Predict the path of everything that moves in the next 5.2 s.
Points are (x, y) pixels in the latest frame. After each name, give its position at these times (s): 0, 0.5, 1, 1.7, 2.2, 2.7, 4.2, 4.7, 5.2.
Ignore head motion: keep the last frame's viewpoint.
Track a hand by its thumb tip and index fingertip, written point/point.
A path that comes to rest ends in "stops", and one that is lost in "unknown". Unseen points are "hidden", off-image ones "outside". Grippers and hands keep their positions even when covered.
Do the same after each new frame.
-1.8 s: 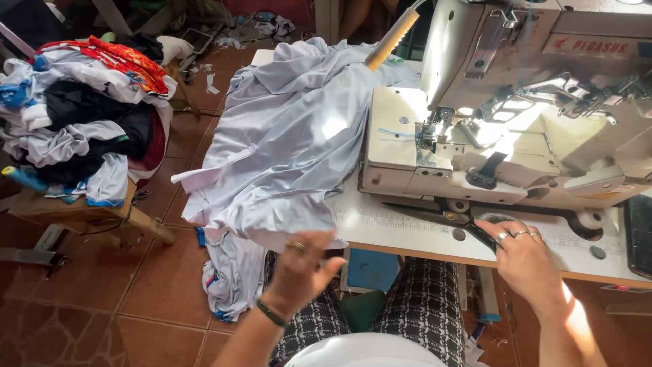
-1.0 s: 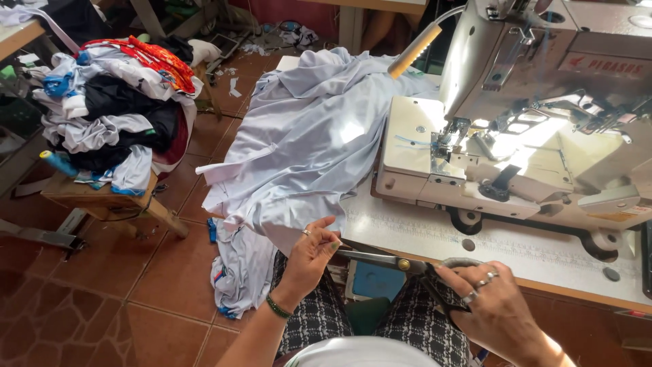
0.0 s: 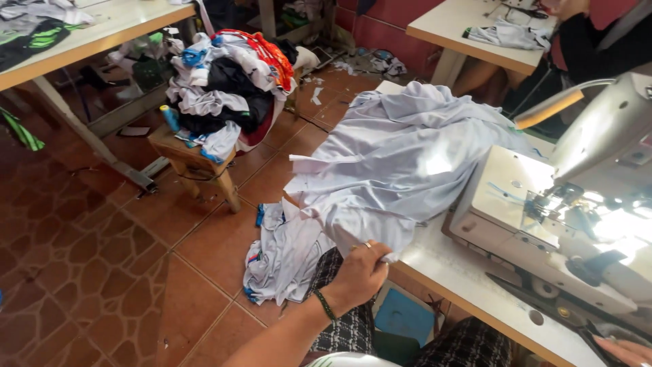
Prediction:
white shirt with blue cuffs: (392, 168) (387, 171) (386, 171) (391, 172) (398, 168) (395, 179) (403, 166) (420, 142) (437, 132)
left hand: (381, 262)/(390, 263) (392, 278)/(403, 274) (385, 291)/(383, 290) (370, 267)/(378, 264) (356, 235)/(357, 224) (355, 252)/(357, 246) (411, 239)/(410, 238) (478, 192)/(492, 190) (514, 206)/(513, 201)
right hand: (589, 364)/(580, 330) (406, 282)/(394, 253) (407, 287)/(399, 285) (425, 282)/(421, 264) (438, 258)/(430, 260) (422, 276)/(416, 280) (437, 277)/(432, 271) (485, 241)/(476, 247) (523, 252)/(525, 247)

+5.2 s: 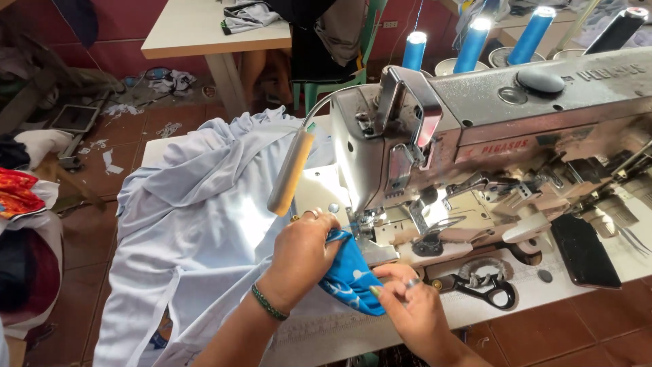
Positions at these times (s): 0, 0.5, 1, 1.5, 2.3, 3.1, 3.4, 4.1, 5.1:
white shirt with blue cuffs: (209, 240) (214, 225) (215, 228) (214, 239) (211, 269) (219, 241) (238, 238) (223, 243) (222, 259)
left hand: (342, 238)/(339, 230) (330, 206)/(330, 202) (328, 203)/(326, 200) (337, 200)/(334, 190) (319, 223)/(327, 221) (342, 307)/(304, 275) (335, 291)/(294, 278) (361, 280)/(361, 270) (388, 348)/(371, 321)
right hand: (376, 290)/(375, 276) (388, 246)/(381, 235) (392, 260)/(382, 247) (388, 264)/(381, 250) (388, 265)/(378, 253) (400, 295)/(404, 261) (346, 332)/(333, 315) (367, 245)/(377, 252) (382, 311)/(377, 306)

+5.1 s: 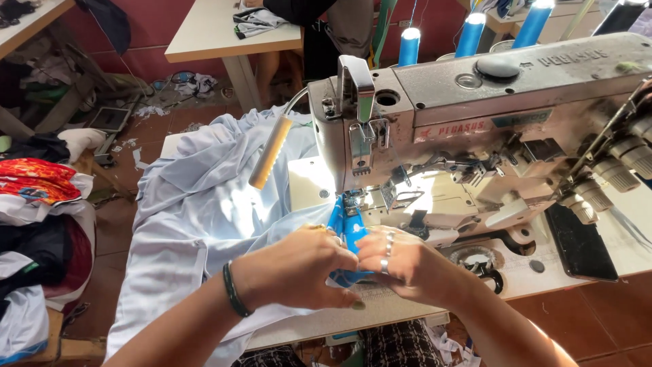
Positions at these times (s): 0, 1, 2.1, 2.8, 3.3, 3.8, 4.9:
white shirt with blue cuffs: (214, 224) (221, 210) (209, 218) (219, 214) (215, 214) (212, 217) (215, 211)
left hand: (357, 308)/(346, 287) (347, 262)/(347, 217) (315, 254)/(313, 249) (349, 285)/(344, 251) (346, 252)/(347, 218) (336, 232)/(332, 233) (331, 255)/(306, 248)
right hand: (355, 278)/(351, 273) (370, 255)/(362, 250) (353, 253)/(356, 256) (356, 285)/(355, 283) (357, 264)/(352, 261) (352, 255)/(354, 252) (351, 250)/(348, 250)

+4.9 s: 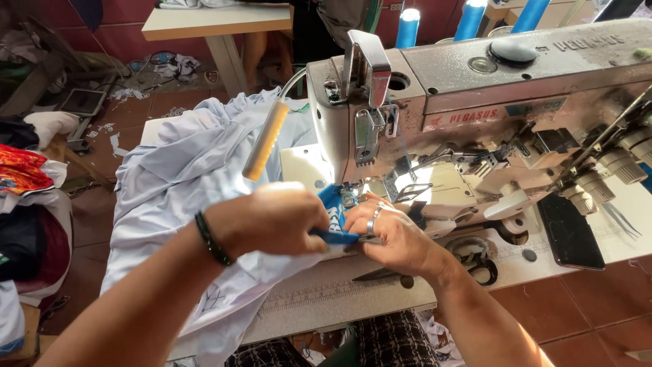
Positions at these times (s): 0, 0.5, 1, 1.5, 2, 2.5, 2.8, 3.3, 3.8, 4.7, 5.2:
white shirt with blue cuffs: (204, 204) (200, 207) (201, 209) (200, 205) (202, 205) (203, 206) (204, 207) (205, 208) (204, 205) (196, 207) (193, 217)
left hand: (330, 250)/(303, 242) (341, 295)/(325, 283) (336, 253)/(327, 235) (354, 292)/(351, 271) (334, 258)/(330, 252) (340, 247)/(327, 243) (358, 281)/(350, 267) (339, 235)/(338, 236) (326, 231)/(342, 224) (329, 219)/(338, 204) (341, 229)/(353, 214)
right hand: (349, 244)/(346, 244) (344, 280)/(345, 278) (356, 264)/(353, 262) (359, 264)/(353, 263) (361, 242)/(352, 245) (366, 259)/(354, 254) (371, 265)/(361, 261) (374, 251)/(366, 244) (368, 240)/(356, 233) (389, 259)/(385, 230) unknown

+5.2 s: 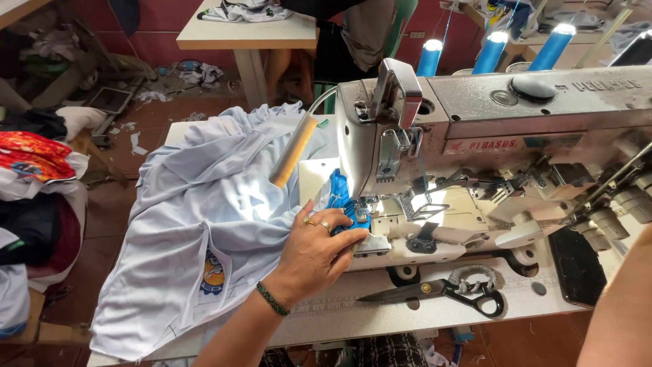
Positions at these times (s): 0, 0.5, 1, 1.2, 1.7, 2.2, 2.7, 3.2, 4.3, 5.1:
large black-handled scissors: (432, 288) (432, 288) (432, 288) (435, 293) (441, 316) (402, 316) (330, 322) (402, 320) (378, 316) (344, 335)
white shirt with blue cuffs: (214, 224) (208, 242) (210, 233) (212, 221) (207, 234) (192, 237) (193, 238) (203, 234) (206, 232) (195, 243)
left hand: (355, 249)/(368, 236) (352, 239)/(362, 229) (322, 203)/(325, 191) (307, 168)/(314, 154) (317, 268)/(293, 215) (304, 240)/(303, 244) (282, 249)/(285, 257) (328, 262)/(314, 230) (314, 254)/(320, 256) (202, 327)/(207, 320)

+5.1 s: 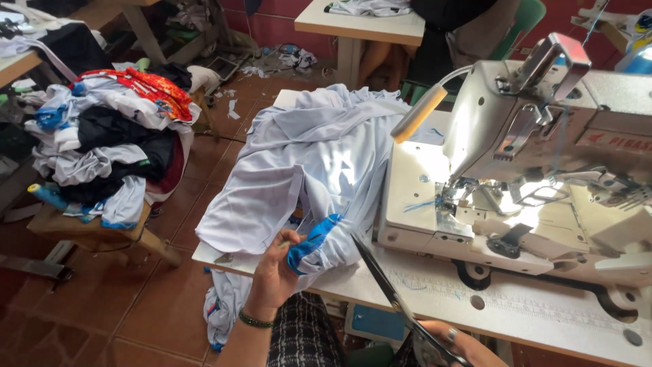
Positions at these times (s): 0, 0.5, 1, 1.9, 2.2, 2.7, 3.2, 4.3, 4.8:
large black-handled scissors: (399, 304) (376, 317) (374, 359) (484, 304) (490, 289) (508, 294) (505, 307) (432, 339) (431, 330)
white shirt with blue cuffs: (301, 178) (298, 183) (299, 192) (307, 184) (304, 184) (313, 203) (310, 207) (307, 210) (306, 221)
left hand: (291, 247)/(294, 244) (311, 285)/(311, 286) (295, 289)/(297, 289) (200, 217)/(201, 246) (150, 110)/(163, 119) (287, 265)/(306, 265) (335, 319)/(347, 296) (330, 295)/(344, 281) (359, 328)/(363, 300)
right hand: (437, 341)/(411, 329) (407, 352)/(385, 341) outside (543, 357)/(519, 325) (549, 327)/(518, 301) (573, 334)/(537, 303) (560, 359)/(531, 312) outside/(475, 356) outside/(474, 353)

